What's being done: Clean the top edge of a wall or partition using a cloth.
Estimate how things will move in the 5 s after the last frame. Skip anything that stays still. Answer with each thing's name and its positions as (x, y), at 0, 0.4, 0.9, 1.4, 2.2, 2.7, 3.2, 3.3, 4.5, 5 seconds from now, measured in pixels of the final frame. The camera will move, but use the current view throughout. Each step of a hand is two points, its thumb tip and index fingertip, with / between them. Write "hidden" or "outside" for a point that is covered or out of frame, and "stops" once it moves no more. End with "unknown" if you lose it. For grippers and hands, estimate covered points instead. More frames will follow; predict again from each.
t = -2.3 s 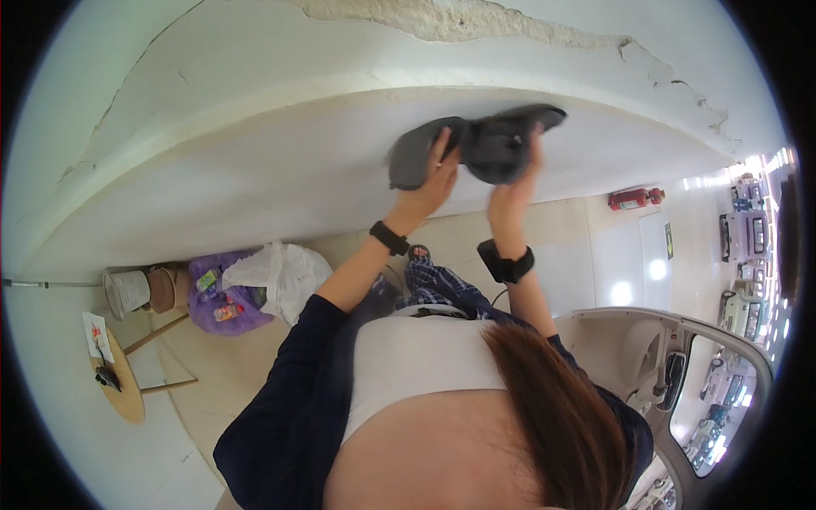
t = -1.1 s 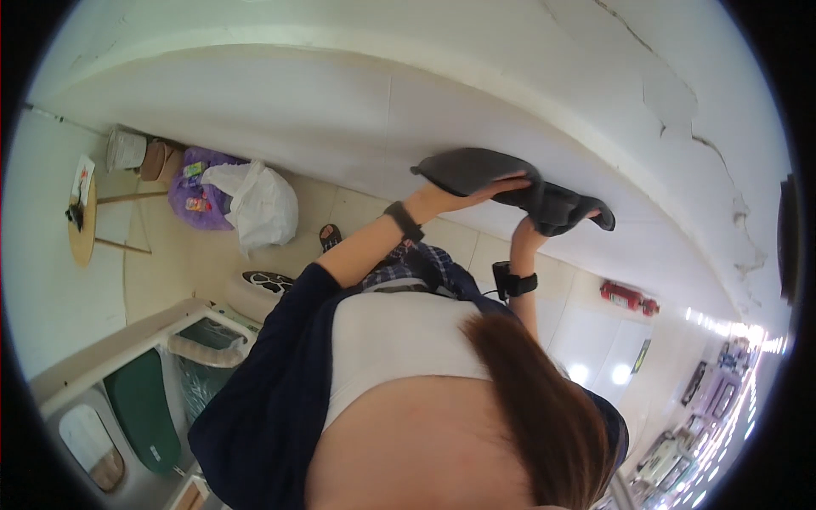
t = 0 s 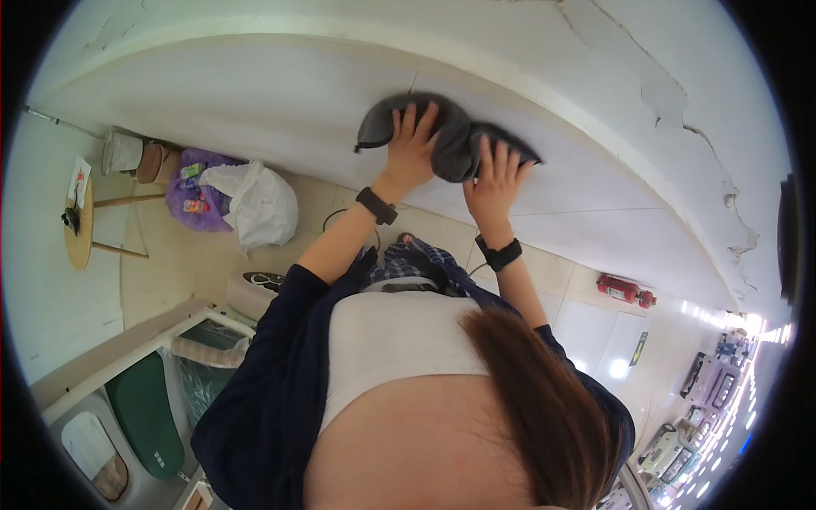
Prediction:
dark gray and purple cleaning cloth: (450, 139) (424, 170) (461, 164) (402, 115) (506, 148) (461, 139) (447, 133) (440, 134) (443, 140) (394, 119)
left hand: (446, 149)/(445, 122) (403, 184)/(415, 166) (440, 172)/(457, 150) (400, 133)/(393, 106) (485, 164)/(498, 133) (438, 150)/(430, 116) (445, 142)/(430, 103) (443, 145)/(432, 107) (442, 157)/(448, 124) (413, 150)/(409, 118)
right hand: (471, 169)/(483, 137) (448, 203)/(446, 178) (468, 191)/(485, 165) (409, 137)/(409, 96) (531, 167)/(564, 152) (493, 163)/(509, 126) (480, 166)/(493, 125) (470, 173)/(479, 134) (463, 175)/(478, 136) (390, 148)/(396, 104)

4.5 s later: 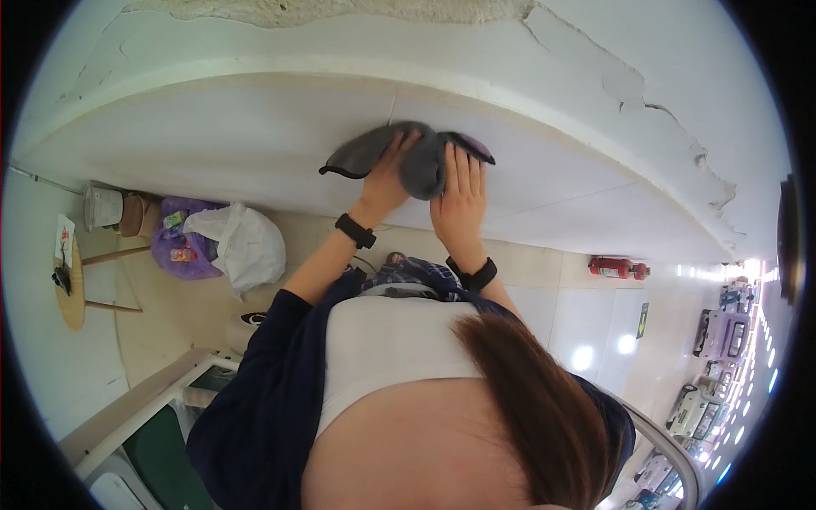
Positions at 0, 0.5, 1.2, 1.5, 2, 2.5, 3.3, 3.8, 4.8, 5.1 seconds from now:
dark gray and purple cleaning cloth: (418, 156) (368, 143) (538, 174) (564, 186) (431, 182) (454, 180) (521, 195) (554, 204) (531, 198) (594, 225)
left hand: (419, 172)/(420, 139) (389, 170)/(382, 139) (524, 186)/(536, 163) (563, 205)/(585, 190) (424, 180)/(409, 162) (452, 171)/(438, 150) (512, 206)/(520, 177) (541, 204)/(552, 188) (503, 203)/(503, 176) (584, 233)/(596, 215)
right hand: (442, 187)/(451, 146) (369, 172)/(368, 127) (554, 178)/(581, 169) (585, 193)/(583, 180) (456, 193)/(459, 171) (479, 196)/(479, 171) (541, 207)/(555, 182) (563, 214)/(582, 194) (574, 209)/(579, 197) (609, 233)/(620, 220)

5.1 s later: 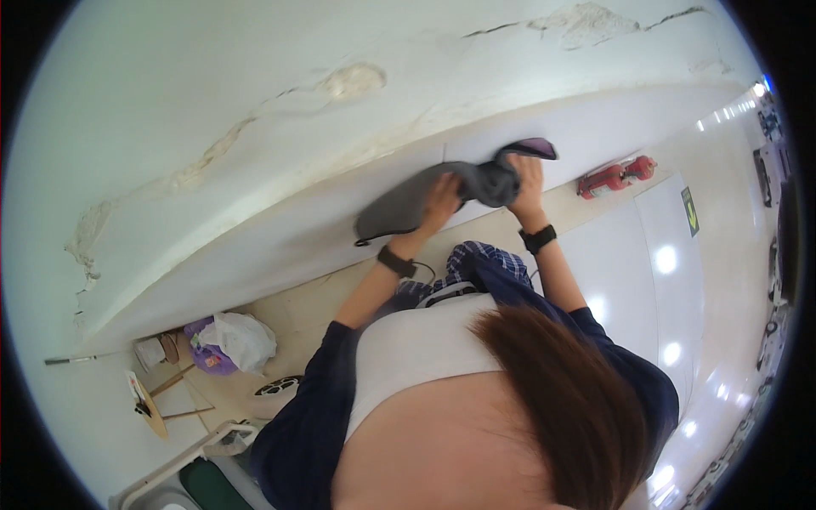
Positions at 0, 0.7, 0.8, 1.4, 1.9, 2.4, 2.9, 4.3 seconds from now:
dark gray and purple cleaning cloth: (464, 185) (344, 224) (347, 227) (474, 194) (458, 152) (485, 180) (507, 164) (535, 143)
left hand: (462, 200)/(460, 169) (380, 223)/(368, 208) (379, 222)/(373, 208) (477, 207)/(464, 185) (463, 139)/(408, 138) (484, 197)/(473, 175) (495, 179)/(496, 155) (540, 164)/(522, 139)
right hand: (497, 178)/(502, 151) (369, 246)/(340, 231) (378, 242)/(348, 231) (509, 192)/(493, 181) (499, 156)/(487, 128) (519, 188)/(503, 170) (528, 178)/(522, 151) (555, 157)/(556, 127)

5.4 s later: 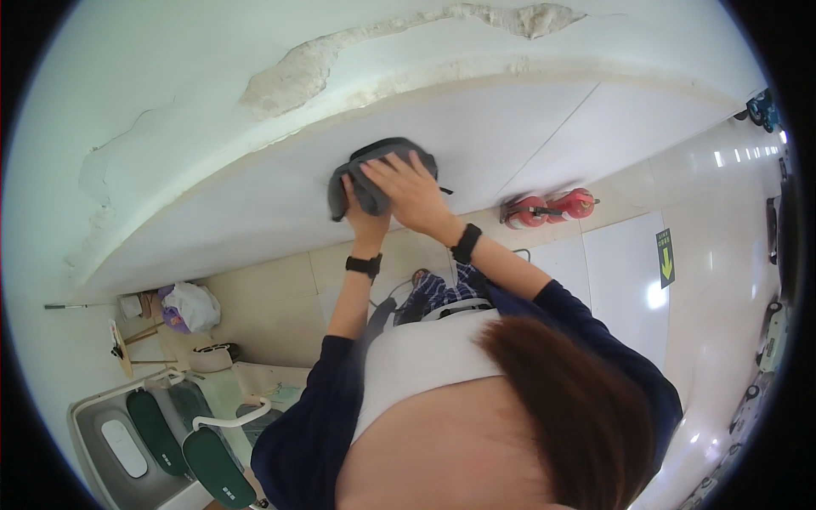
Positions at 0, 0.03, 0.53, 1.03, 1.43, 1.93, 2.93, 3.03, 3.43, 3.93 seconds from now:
dark gray and purple cleaning cloth: (372, 175) (367, 178) (414, 188) (412, 172) (410, 156) (409, 157) (439, 143) (435, 146) (420, 180) (435, 185)
left hand: (395, 189)/(381, 167) (385, 191)/(367, 169) (418, 206)/(415, 180) (419, 197)/(413, 165) (418, 183)/(407, 148) (414, 183)/(413, 152) (441, 179)/(430, 150) (439, 172)/(423, 141) (413, 203)/(409, 177) (438, 211)/(428, 182)
right hand: (403, 192)/(380, 166) (390, 197)/(365, 172) (444, 203)/(433, 173) (435, 188)/(430, 149) (433, 182)/(425, 135) (436, 181)/(429, 138) (465, 158)/(459, 114) (464, 163)/(451, 121) (448, 198)/(433, 169) (464, 199)/(445, 174)

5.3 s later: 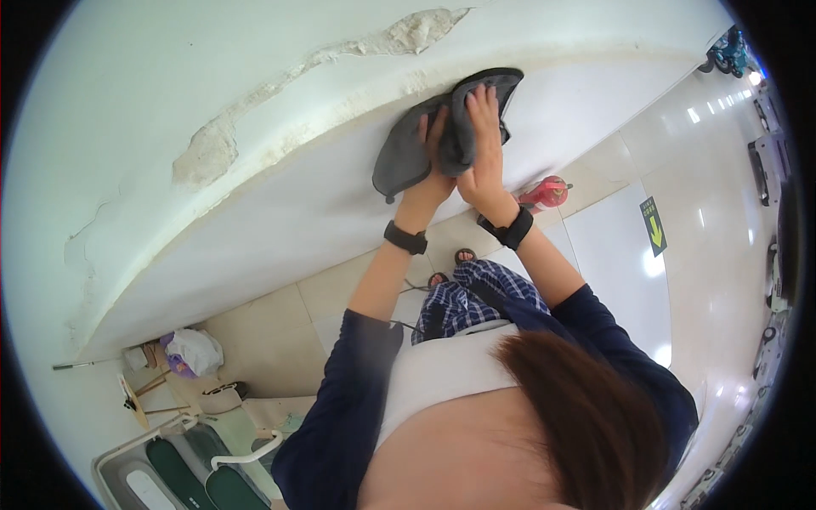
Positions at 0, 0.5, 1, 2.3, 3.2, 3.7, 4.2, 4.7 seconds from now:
dark gray and purple cleaning cloth: (447, 130) (443, 190) (417, 159) (505, 119) (483, 152) (470, 158) (479, 148) (571, 149)
left hand: (459, 155)/(454, 122) (445, 202)/(444, 181) (426, 165)/(406, 147) (504, 141)/(507, 113) (485, 176)/(486, 147) (469, 180)/(466, 154) (481, 176)/(486, 147) (566, 184)/(557, 150)
right hand: (456, 149)/(472, 97) (466, 207)/(460, 175) (433, 186)/(419, 156) (523, 134)/(533, 92) (504, 168)/(506, 132) (496, 174)/(498, 136) (503, 165)/(511, 126) (585, 171)/(578, 135)

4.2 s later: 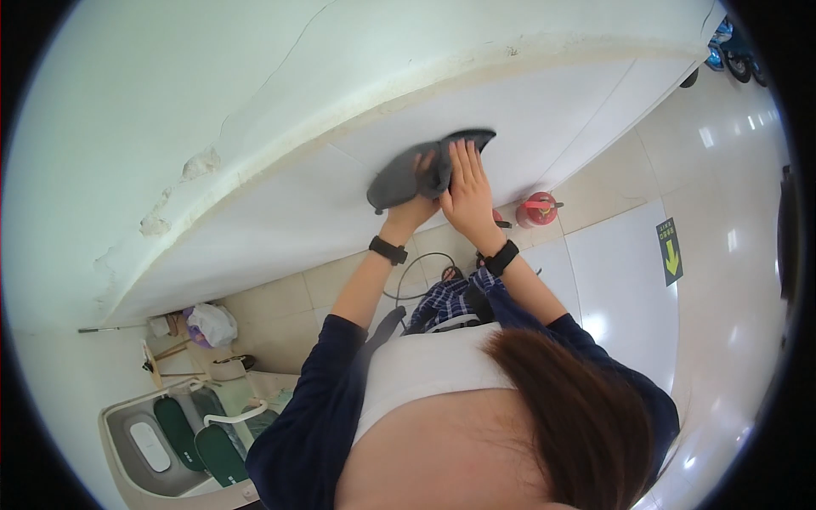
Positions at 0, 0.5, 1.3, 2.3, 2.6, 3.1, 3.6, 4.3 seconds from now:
dark gray and purple cleaning cloth: (430, 167) (509, 174) (476, 122) (458, 152) (446, 133) (443, 129) (444, 134) (448, 142)
left hand: (442, 192)/(445, 164) (509, 211)/(503, 172) (431, 164)/(443, 139) (445, 176)/(448, 166) (438, 160)/(441, 146) (435, 157)/(439, 144) (440, 162)/(438, 150) (441, 169)/(444, 149)
right hand: (446, 188)/(453, 146) (513, 203)/(514, 158) (509, 148)/(523, 118) (456, 168)/(469, 154) (446, 153)/(463, 134) (443, 145)/(461, 126) (450, 149)/(463, 137) (458, 150)/(456, 144)

